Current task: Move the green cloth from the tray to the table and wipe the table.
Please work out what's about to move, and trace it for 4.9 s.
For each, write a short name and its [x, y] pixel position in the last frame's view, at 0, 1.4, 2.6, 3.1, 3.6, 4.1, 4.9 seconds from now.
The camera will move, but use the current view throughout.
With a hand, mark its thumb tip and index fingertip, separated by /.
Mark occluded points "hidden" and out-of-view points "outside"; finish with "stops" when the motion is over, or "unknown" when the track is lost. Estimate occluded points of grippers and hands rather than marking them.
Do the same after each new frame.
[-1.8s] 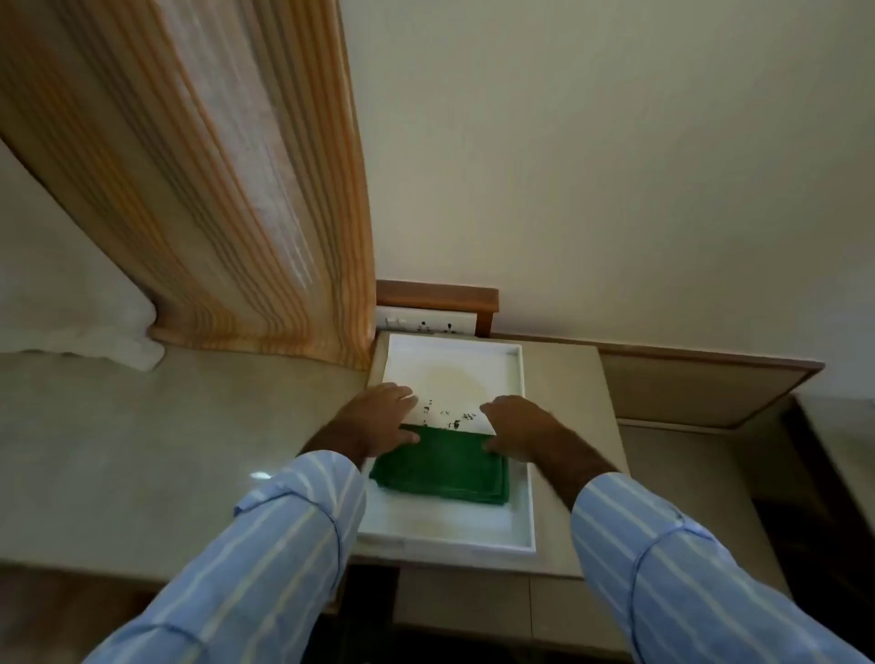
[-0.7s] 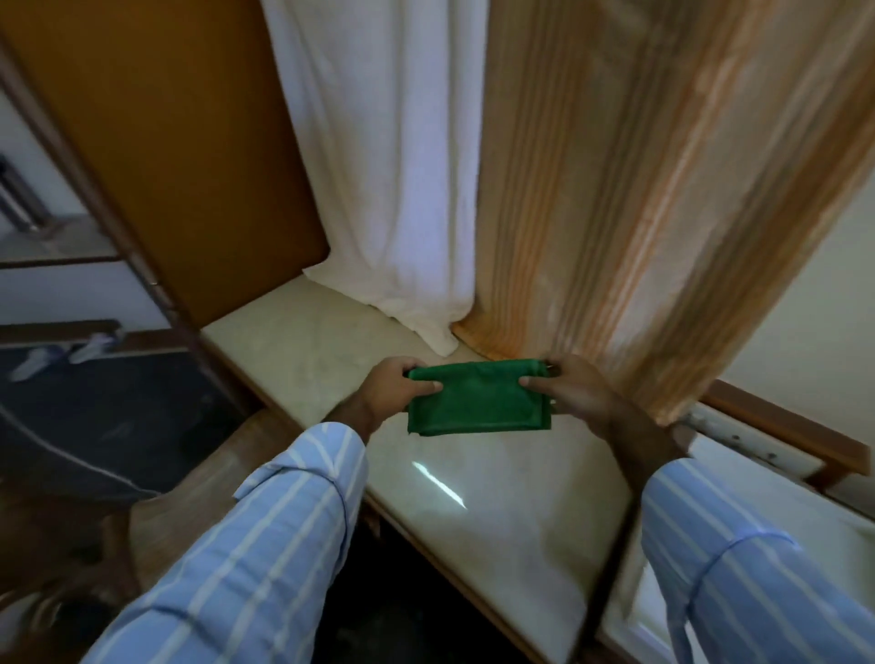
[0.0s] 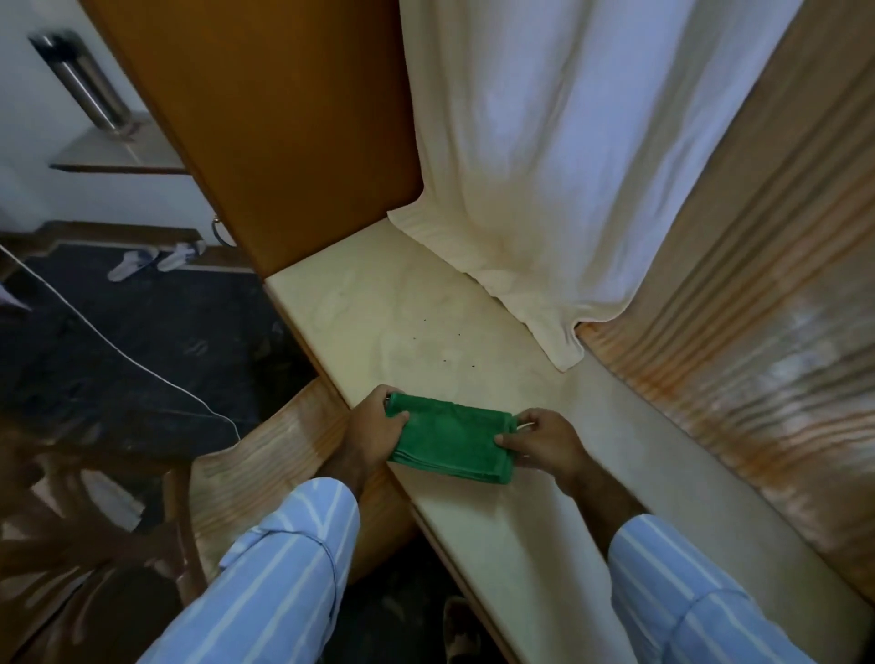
folded green cloth: [451, 438] [455, 346] [410, 372] [479, 360] [436, 350] [428, 338] [430, 360]
left hand: [407, 415]/[404, 401] [467, 366]/[457, 345] [420, 390]/[412, 368] [483, 379]/[483, 361] [436, 364]/[439, 351] [451, 370]/[428, 340] [401, 360]/[383, 360]
right hand: [498, 446]/[510, 436] [513, 401]/[530, 375] [512, 398]/[529, 375] [512, 400]/[527, 376] [512, 401]/[530, 373] [512, 401]/[530, 374] [453, 353]/[467, 365]

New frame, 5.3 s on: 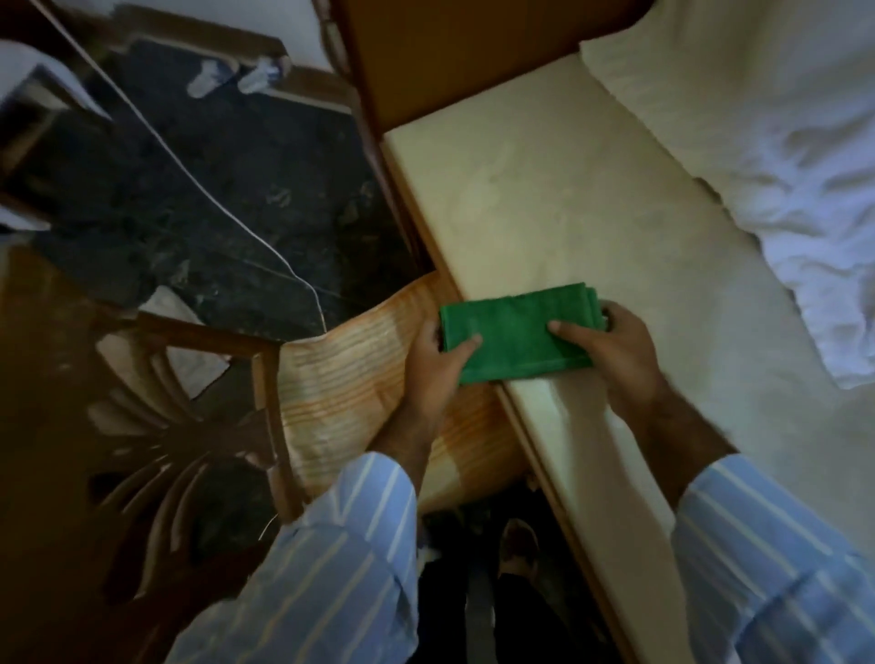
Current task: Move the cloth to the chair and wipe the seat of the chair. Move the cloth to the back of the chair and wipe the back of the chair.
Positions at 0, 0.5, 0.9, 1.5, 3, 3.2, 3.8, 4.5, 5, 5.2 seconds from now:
folded green cloth: [521, 334] [365, 417] [350, 360] [345, 354] [441, 481] [411, 437] [394, 409] [386, 435] [275, 401] [183, 383]
left hand: [478, 342]/[465, 327] [321, 438]/[325, 427] [313, 375]/[307, 374] [344, 371]/[348, 345] [433, 496]/[448, 484] [384, 441]/[393, 428] [388, 430]/[395, 408] [366, 431]/[357, 429] [230, 396]/[217, 398] [135, 371]/[114, 357]
right hand: [549, 328]/[570, 311] [400, 404]/[400, 404] [384, 358]/[384, 354] [430, 341]/[431, 315] [441, 366]/[446, 338] [442, 362]/[444, 336] [438, 364]/[439, 338] [392, 428]/[405, 408] [303, 380]/[308, 369] [217, 369]/[222, 354]

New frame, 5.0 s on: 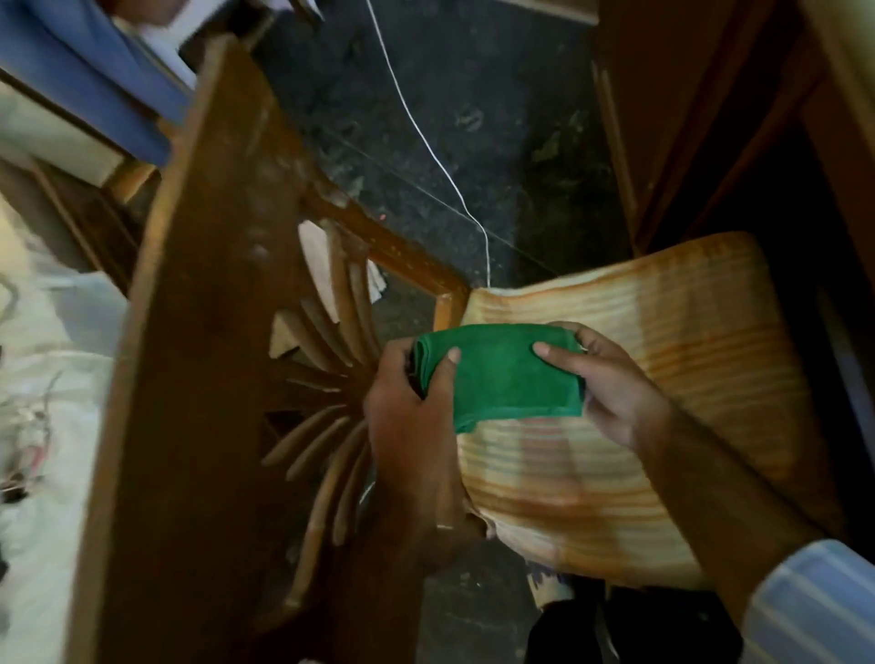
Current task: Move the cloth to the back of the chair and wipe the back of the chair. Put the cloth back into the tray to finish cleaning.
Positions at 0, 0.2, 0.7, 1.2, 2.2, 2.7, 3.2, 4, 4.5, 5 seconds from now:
folded green cloth: [499, 374] [404, 316] [231, 276] [254, 118] [284, 163] [232, 158] [266, 183] hidden hidden hidden
left hand: [453, 351]/[432, 348] [363, 280]/[337, 247] [151, 244]/[110, 191] [218, 247]/[151, 160] [214, 224]/[173, 159] [199, 197]/[187, 137] [168, 129]/[203, 159] outside unknown
right hand: [537, 352]/[538, 335] [437, 305]/[445, 284] [198, 359]/[222, 261] [203, 189]/[270, 106] [245, 221]/[288, 144] [198, 246]/[208, 145] [339, 234]/[382, 181] unknown

